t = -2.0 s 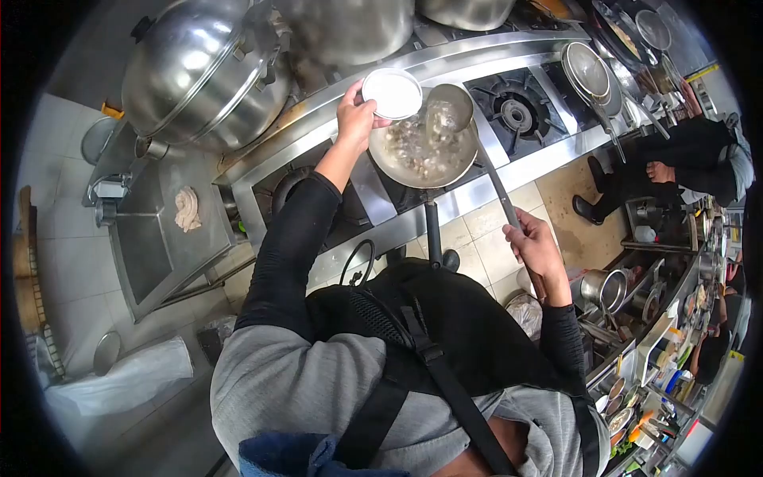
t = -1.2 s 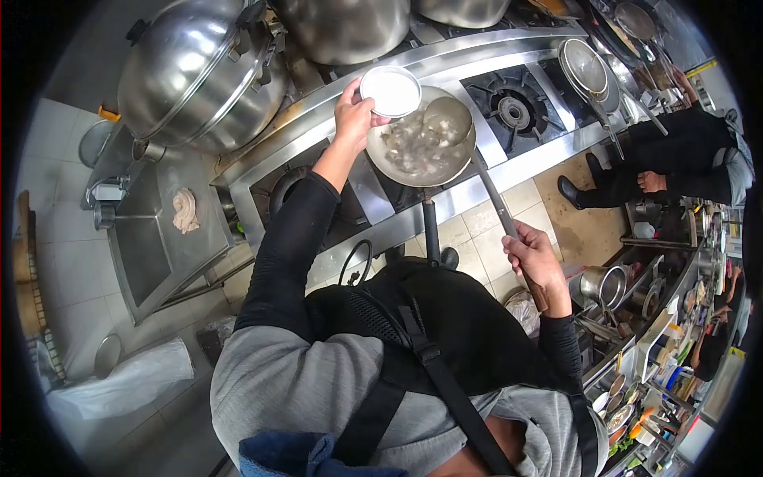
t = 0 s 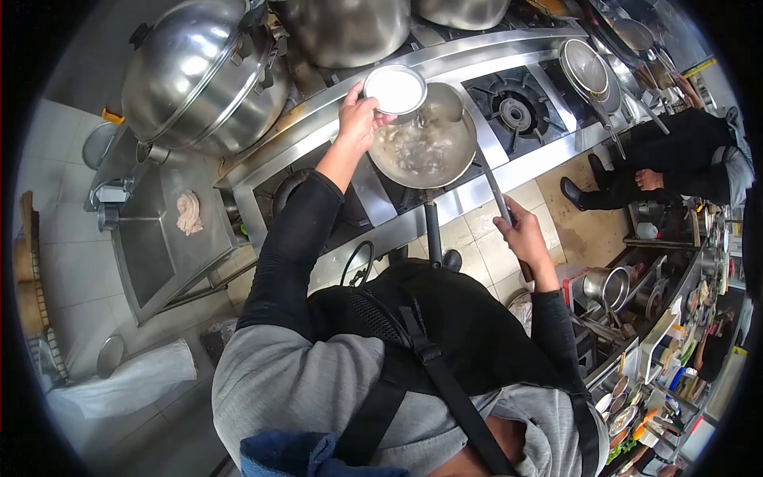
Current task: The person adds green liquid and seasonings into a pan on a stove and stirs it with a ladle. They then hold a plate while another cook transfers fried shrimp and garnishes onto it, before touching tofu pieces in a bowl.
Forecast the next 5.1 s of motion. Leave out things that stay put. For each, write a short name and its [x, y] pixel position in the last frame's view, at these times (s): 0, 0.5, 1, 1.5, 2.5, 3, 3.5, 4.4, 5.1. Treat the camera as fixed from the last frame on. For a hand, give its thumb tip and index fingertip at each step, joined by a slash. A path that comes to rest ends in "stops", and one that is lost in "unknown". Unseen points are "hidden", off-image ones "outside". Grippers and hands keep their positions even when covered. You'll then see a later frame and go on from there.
long metal ladle with wooden handle: [486, 171] [469, 194] [480, 174] [474, 192] [491, 180] [461, 183] [492, 185] [485, 188] [471, 202]
right hand: [498, 221]/[503, 199] [489, 238]/[482, 229] [490, 220]/[495, 196] [492, 240]/[486, 225] [509, 238]/[506, 221] [468, 227]/[469, 222] [505, 244]/[502, 234] [499, 238]/[493, 230] [502, 242]/[498, 242]

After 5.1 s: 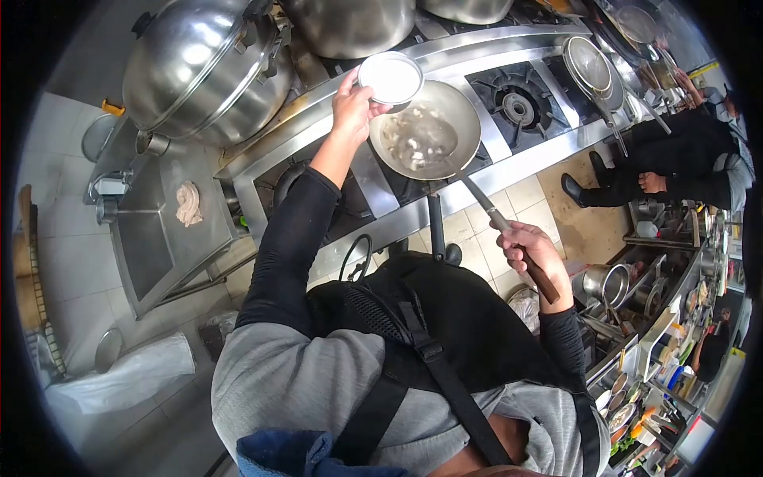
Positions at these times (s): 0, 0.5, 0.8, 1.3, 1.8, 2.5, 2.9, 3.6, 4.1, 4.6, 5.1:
small metal bowl of white liquid: [390, 79] [387, 76] [395, 77] [407, 80] [378, 82] [366, 87] [369, 86] [375, 81] [364, 82] stops
long metal ladle with wooden handle: [477, 193] [490, 166] [462, 192] [503, 170] [458, 189] [472, 172] [474, 185] [475, 197] [493, 174] [461, 193] [492, 176]
left hand: [374, 91]/[360, 70] [371, 89]/[357, 68] [379, 89]/[366, 67] [390, 90]/[379, 67] [362, 96]/[351, 76] [350, 103]/[335, 83] [351, 102]/[338, 82] [358, 94]/[346, 75] [348, 98]/[334, 80] stops
right hand: [507, 233]/[504, 234] [498, 217]/[507, 193] [485, 231]/[477, 224] [516, 229]/[512, 212] [484, 226]/[475, 220] [481, 212]/[483, 198] [495, 232]/[488, 220] [503, 231]/[494, 227] [504, 231]/[509, 211] [485, 227]/[477, 221] [500, 227]/[511, 209]

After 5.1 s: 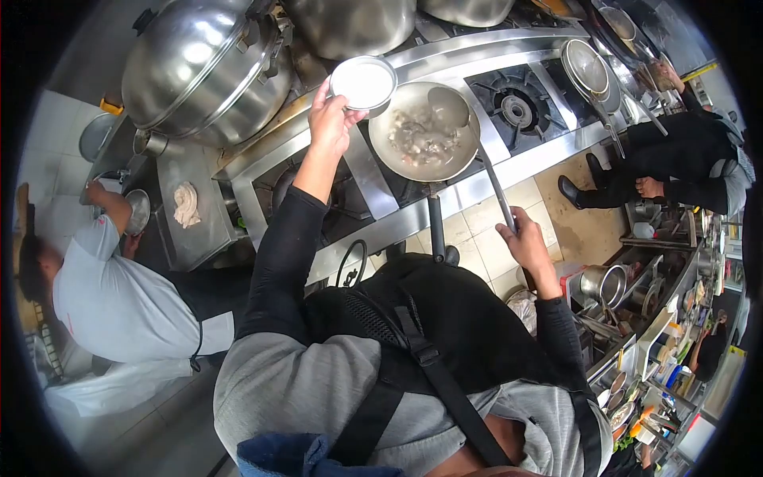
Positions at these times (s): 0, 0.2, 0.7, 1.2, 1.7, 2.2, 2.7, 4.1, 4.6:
small metal bowl of white liquid: [362, 83] [362, 84] [358, 88] [358, 86] [363, 88] [445, 91] [635, 243] [635, 364] [635, 364]
long metal ladle with wooden handle: [492, 178] [479, 170] [483, 183] [473, 170] [483, 168] [502, 216] hidden hidden hidden
left hand: [347, 100]/[332, 80] [345, 100]/[330, 82] [341, 104]/[326, 86] [342, 101]/[329, 82] [345, 103]/[332, 83] [418, 94]/[413, 64] [627, 236]/[633, 206] [613, 440]/[613, 432] [578, 447]/[584, 444]
right hand: [501, 229]/[511, 211] [482, 214]/[491, 197] [500, 237]/[497, 231] [482, 212]/[489, 192] [502, 232]/[500, 217] [488, 223]/[492, 209] [563, 378]/[564, 371] [559, 445]/[558, 443] [557, 441]/[555, 439]

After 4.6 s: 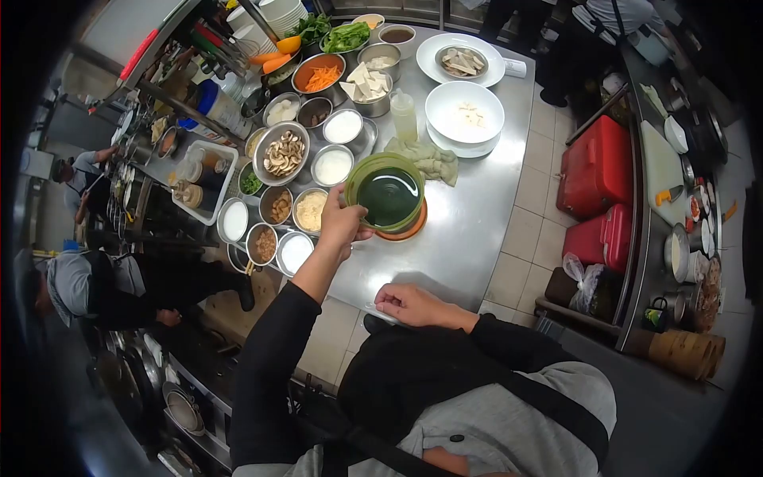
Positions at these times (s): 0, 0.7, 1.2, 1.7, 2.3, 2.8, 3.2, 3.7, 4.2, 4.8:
green plastic container: [385, 194] [363, 190] [232, 351] outside outside outside outside outside stops
left hand: [363, 212]/[352, 188] [326, 214]/[322, 179] [216, 373]/[201, 331] outside outside outside outside outside stops
right hand: [380, 307]/[382, 305] [336, 332]/[336, 326] [320, 381]/[318, 376] [295, 451]/[295, 448] outside/[309, 476] outside outside outside outside outside

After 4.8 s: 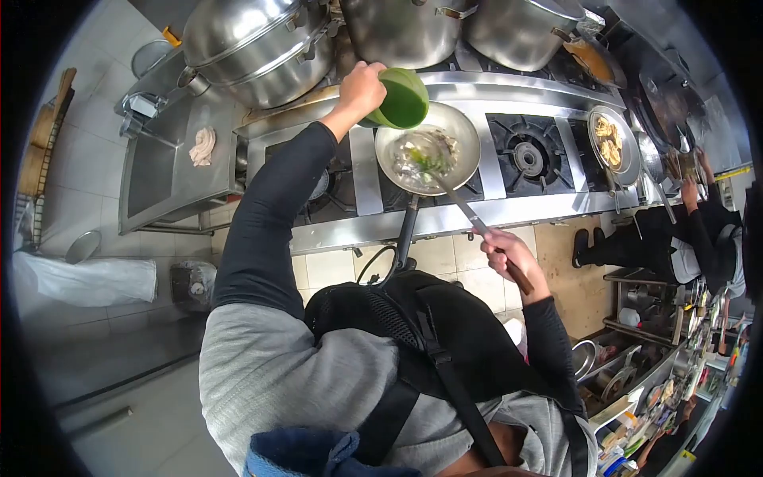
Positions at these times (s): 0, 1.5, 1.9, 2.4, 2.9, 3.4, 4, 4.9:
long metal ladle with wooden handle: [461, 204] [477, 194] [471, 214] [475, 192] [485, 205] [474, 220] [490, 189] [492, 186]
right hand: [489, 237]/[478, 235] [483, 221]/[489, 203] [493, 249]/[487, 244] [483, 227]/[486, 209] [501, 246]/[497, 235] [496, 245]/[495, 249] [501, 233]/[507, 211] [505, 237]/[508, 212]

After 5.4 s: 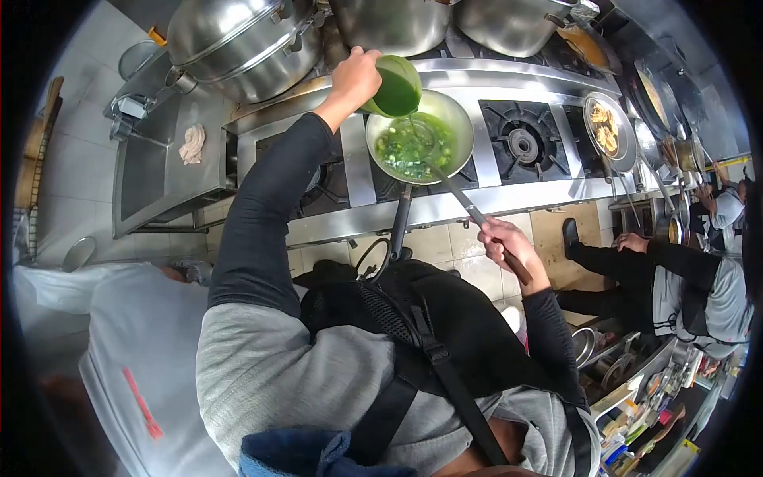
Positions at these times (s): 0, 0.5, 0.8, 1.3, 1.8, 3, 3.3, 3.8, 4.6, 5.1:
long metal ladle with wooden handle: [460, 196] [488, 169] [460, 193] [498, 174] [465, 192] [492, 185] [489, 173] [471, 197] [501, 240] hidden
green plastic container: [391, 87] [393, 84] [393, 84] [390, 84] [389, 84] [390, 83] [387, 81] [384, 76] [508, 96] [625, 367]
left hand: [368, 68]/[379, 57] [368, 66]/[378, 54] [369, 66]/[380, 53] [362, 66]/[372, 52] [364, 66]/[375, 54] [364, 65]/[375, 52] [357, 62]/[366, 47] [352, 77]/[352, 54] [485, 75]/[496, 47] [638, 363]/[653, 347]
right hand: [485, 228]/[477, 225] [498, 212]/[504, 188] [481, 219]/[472, 218] [512, 221]/[514, 194] [489, 220]/[487, 221] [506, 234]/[502, 216] [499, 220]/[498, 197] [492, 232]/[483, 226] [531, 239]/[536, 222] outside

